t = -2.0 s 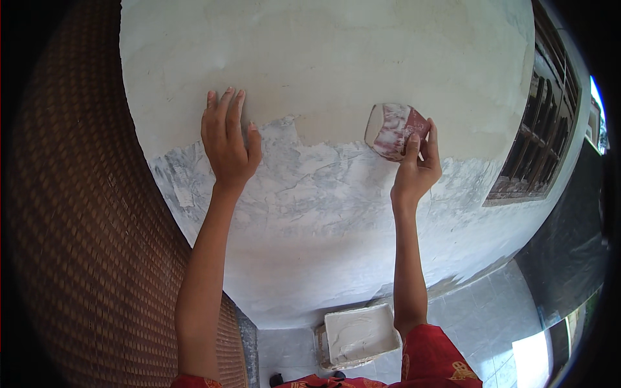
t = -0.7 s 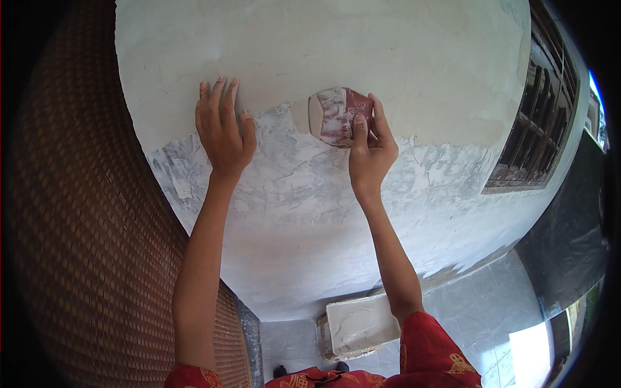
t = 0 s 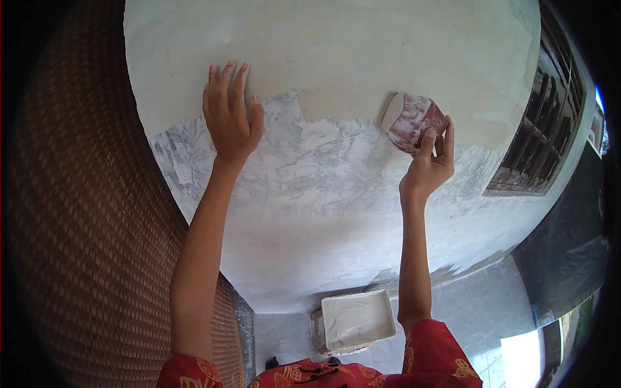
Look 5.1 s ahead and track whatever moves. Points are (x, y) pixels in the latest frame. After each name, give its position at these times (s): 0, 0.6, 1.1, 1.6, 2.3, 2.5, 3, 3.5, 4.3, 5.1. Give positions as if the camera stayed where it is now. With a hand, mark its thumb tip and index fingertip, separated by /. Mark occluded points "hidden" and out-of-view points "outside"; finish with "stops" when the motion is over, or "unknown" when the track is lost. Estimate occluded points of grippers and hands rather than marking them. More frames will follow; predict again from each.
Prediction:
red plaster-smeared scraper card: (413, 122) (410, 159) (437, 256) (420, 301) (371, 330) (362, 332) (349, 338) (345, 340) (351, 337) (370, 289)
left hand: (252, 97)/(245, 66) (267, 138)/(252, 101) (307, 257)/(296, 230) (340, 329)/(329, 312) (324, 350)/(312, 346) (326, 349)/(314, 349) (328, 347)/(319, 347) (329, 347)/(322, 346) (328, 348)/(319, 347) (313, 300)/(290, 284)
right hand: (431, 129)/(444, 115) (432, 168)/(440, 155) (450, 262)/(455, 250) (430, 302)/(433, 294) (379, 328)/(377, 322) (369, 330)/(365, 324) (353, 336)/(348, 332) (353, 338)/(345, 335) (355, 333)/(350, 330) (387, 287)/(379, 278)

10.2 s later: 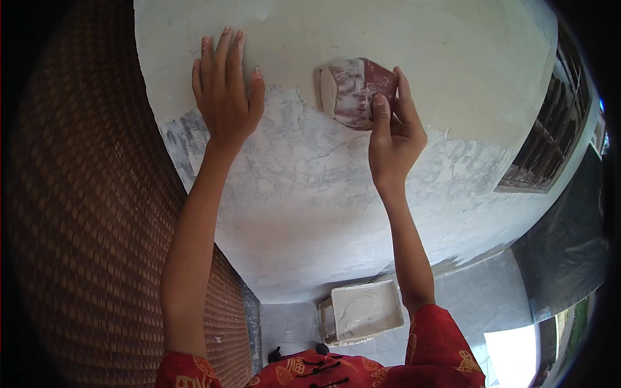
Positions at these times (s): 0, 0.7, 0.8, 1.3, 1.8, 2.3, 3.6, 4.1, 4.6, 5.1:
red plaster-smeared scraper card: (357, 93) (396, 102) (341, 104) (355, 90) (404, 87) (367, 89) (378, 95) (332, 100) (336, 106) (344, 107)
left hand: (255, 69)/(243, 34) (259, 70)/(247, 36) (252, 70)/(240, 36) (251, 72)/(238, 38) (259, 70)/(248, 36) (251, 73)/(238, 41) (251, 74)/(239, 42) (243, 72)/(231, 42) stops
right hand: (379, 98)/(395, 71) (414, 109)/(428, 88) (360, 110)/(373, 84) (376, 95)/(389, 71) (425, 92)/(440, 74) (388, 94)/(405, 70) (399, 100)/(413, 81) (356, 103)/(369, 77) (357, 109)/(369, 84) (361, 112)/(376, 89)

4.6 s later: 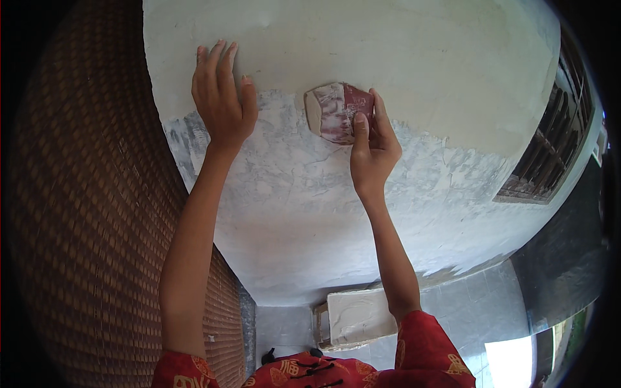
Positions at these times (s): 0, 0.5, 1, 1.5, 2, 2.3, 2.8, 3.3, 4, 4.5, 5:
red plaster-smeared scraper card: (340, 113) (347, 114) (347, 104) (360, 101) (367, 102) (348, 104) (335, 102) (339, 103) (384, 107) (388, 105) (394, 117)
right hand: (360, 116)/(373, 92) (364, 119)/(379, 97) (365, 110)/(377, 88) (380, 105)/(395, 86) (387, 107)/(402, 88) (369, 109)/(382, 87) (355, 107)/(371, 85) (362, 106)/(375, 84) (404, 114)/(418, 98) (409, 112)/(423, 97) (413, 122)/(425, 107)

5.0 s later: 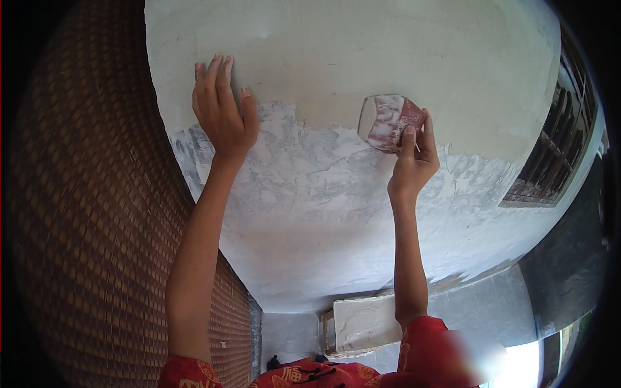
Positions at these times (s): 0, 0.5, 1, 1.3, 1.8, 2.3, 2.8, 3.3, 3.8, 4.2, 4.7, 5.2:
red plaster-smeared scraper card: (391, 122) (395, 105) (383, 102) (359, 109) (429, 132) (436, 175) (450, 277) (426, 324) (391, 334) (373, 336) (370, 336) (368, 341)
left hand: (245, 88)/(231, 59) (246, 87)/(230, 55) (242, 86)/(228, 56) (240, 85)/(227, 56) (252, 92)/(243, 59) (274, 148)/(267, 108) (315, 277)/(302, 244) (342, 342)/(333, 326) (337, 354)/(326, 350) (338, 354)/(327, 355) (341, 350)/(337, 351) (342, 350)/(337, 352)
right hand: (410, 127)/(422, 111) (415, 112)/(429, 96) (403, 109)/(418, 92) (382, 115)/(396, 94) (447, 143)/(462, 130) (461, 190)/(472, 169) (466, 282)/(470, 265) (437, 323)/(439, 314) (399, 332)/(399, 326) (378, 334)/(375, 329) (375, 334)/(371, 331) (374, 340)/(369, 337)

